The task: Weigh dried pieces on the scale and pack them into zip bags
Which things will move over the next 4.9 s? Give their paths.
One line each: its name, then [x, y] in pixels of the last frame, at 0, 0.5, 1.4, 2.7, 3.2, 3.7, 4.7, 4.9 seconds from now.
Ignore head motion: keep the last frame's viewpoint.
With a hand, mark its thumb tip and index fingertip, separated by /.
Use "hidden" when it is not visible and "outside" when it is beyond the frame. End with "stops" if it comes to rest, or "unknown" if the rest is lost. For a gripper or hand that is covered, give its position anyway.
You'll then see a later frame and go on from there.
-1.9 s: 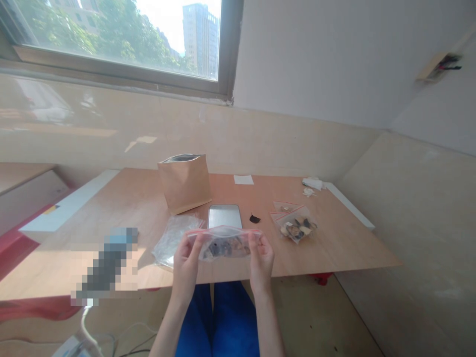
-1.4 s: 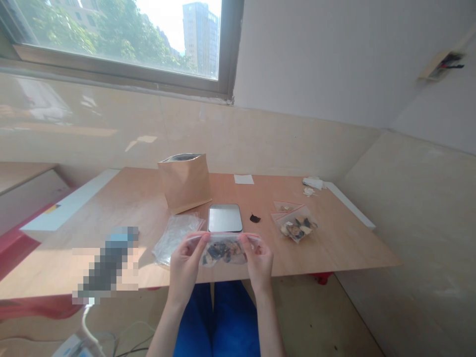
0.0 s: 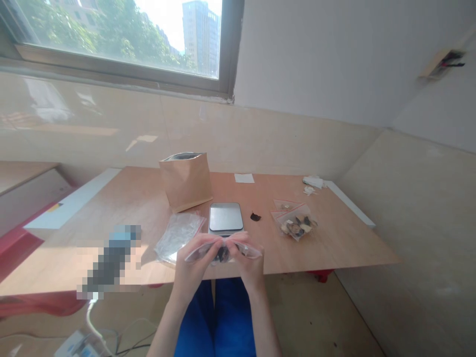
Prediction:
filled clear zip bag: [222, 251] [226, 249] [301, 237] stops
brown kraft paper pouch: [187, 181] [187, 181] [187, 181] [198, 203] [198, 209] [196, 207] [192, 195] [192, 195]
handful of brown and black dried pieces: hidden hidden hidden hidden hidden [198, 213] [224, 209] [224, 208]
left hand: [219, 244]/[221, 244] [220, 238]/[221, 239] [198, 195]/[205, 192] [187, 212]/[186, 210] [192, 231]/[194, 224] [187, 219]/[190, 214] [173, 192]/[173, 191] [172, 194]/[173, 193]
right hand: [228, 240]/[226, 243] [237, 234]/[229, 237] [314, 222]/[325, 222] [221, 220]/[209, 220] unknown

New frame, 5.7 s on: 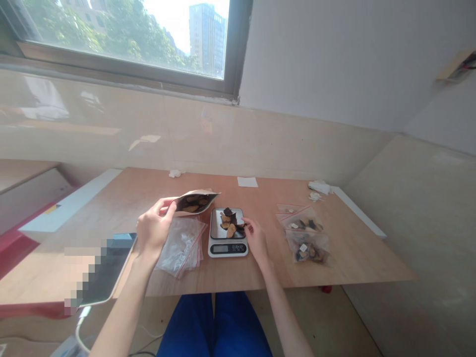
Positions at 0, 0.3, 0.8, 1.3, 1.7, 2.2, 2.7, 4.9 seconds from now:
brown kraft paper pouch: [194, 203] [195, 203] [198, 208] [198, 211] [198, 210] [198, 208] [192, 192] [189, 183]
tan dried slice: hidden hidden hidden hidden hidden [213, 226] [224, 226] [223, 228]
left hand: [175, 203]/[175, 201] [174, 204]/[175, 202] [180, 212]/[180, 212] [190, 233]/[191, 229] [189, 231]/[189, 226] [181, 212]/[179, 210] [171, 183]/[168, 179] [181, 250]/[185, 247]
right hand: [246, 227]/[240, 219] [243, 219]/[243, 217] [239, 219]/[229, 219] [177, 212]/[176, 214] [199, 226]/[191, 222] [221, 233]/[215, 226] [228, 232]/[223, 222] [261, 244]/[258, 239]

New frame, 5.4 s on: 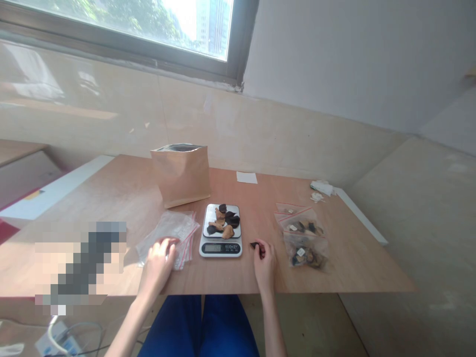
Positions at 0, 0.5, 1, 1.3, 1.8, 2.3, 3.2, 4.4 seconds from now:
clear zip bag with red seal: [168, 240] [166, 239] [186, 247] [182, 239] [185, 236] [193, 239] [181, 239] [186, 238]
handful of brown and black dried pieces: [225, 221] [225, 221] [225, 221] [225, 221] [224, 225] [227, 223] [176, 238] [179, 243]
left hand: [174, 246]/[177, 242] [178, 245]/[176, 249] [167, 245]/[160, 253] [173, 231]/[167, 241] [177, 224]/[176, 234] [187, 227]/[185, 237] [169, 227]/[164, 241] [175, 227]/[175, 233]
right hand: [259, 245]/[255, 241] [262, 242]/[261, 238] [219, 241]/[218, 254] [225, 228]/[232, 211] [229, 226]/[228, 220] [232, 215]/[234, 215] [209, 224]/[211, 219] [218, 205]/[214, 199]

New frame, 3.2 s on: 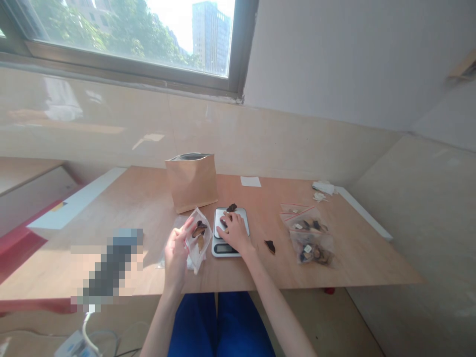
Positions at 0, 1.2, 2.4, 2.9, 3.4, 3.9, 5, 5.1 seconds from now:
clear zip bag with red seal: [197, 239] [201, 238] [208, 239] [227, 259] [227, 271] [234, 268] [233, 267] [233, 264]
handful of brown and black dried pieces: [199, 234] [202, 238] [208, 238] [227, 265] [234, 276] [236, 272] [234, 271] [236, 268]
left hand: [186, 229]/[182, 242] [191, 229]/[191, 234] [198, 235]/[201, 238] [199, 241]/[202, 238] [200, 243]/[198, 248] [203, 245]/[203, 247] [209, 250]/[208, 248] [210, 251]/[211, 247]
right hand: [219, 226]/[220, 222] [226, 208]/[222, 203] [219, 240]/[215, 226] [252, 241]/[236, 243] [262, 248]/[249, 249] [274, 246]/[260, 251] [265, 247]/[256, 251] [266, 247]/[255, 250]

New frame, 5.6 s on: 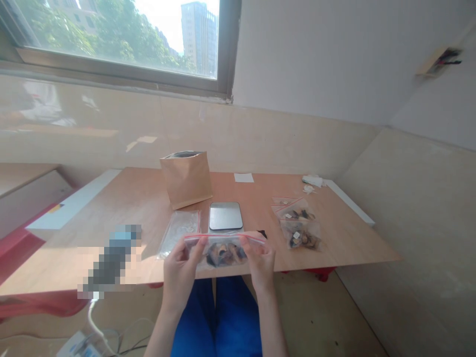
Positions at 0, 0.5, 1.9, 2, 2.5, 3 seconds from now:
clear zip bag with red seal: [223, 252] [222, 257] [225, 255] [229, 256] [263, 207] [266, 203]
handful of brown and black dried pieces: [223, 255] [222, 261] [225, 259] [231, 260] [265, 211] [265, 204]
left hand: [205, 238]/[203, 240] [212, 244]/[213, 246] [214, 235]/[219, 244] [214, 232]/[223, 246] [193, 215]/[214, 223] [171, 149]/[165, 143]
right hand: [240, 236]/[237, 237] [236, 240]/[231, 244] [248, 231]/[232, 245] [258, 230]/[238, 243] [276, 187]/[268, 200] [260, 236]/[256, 234]

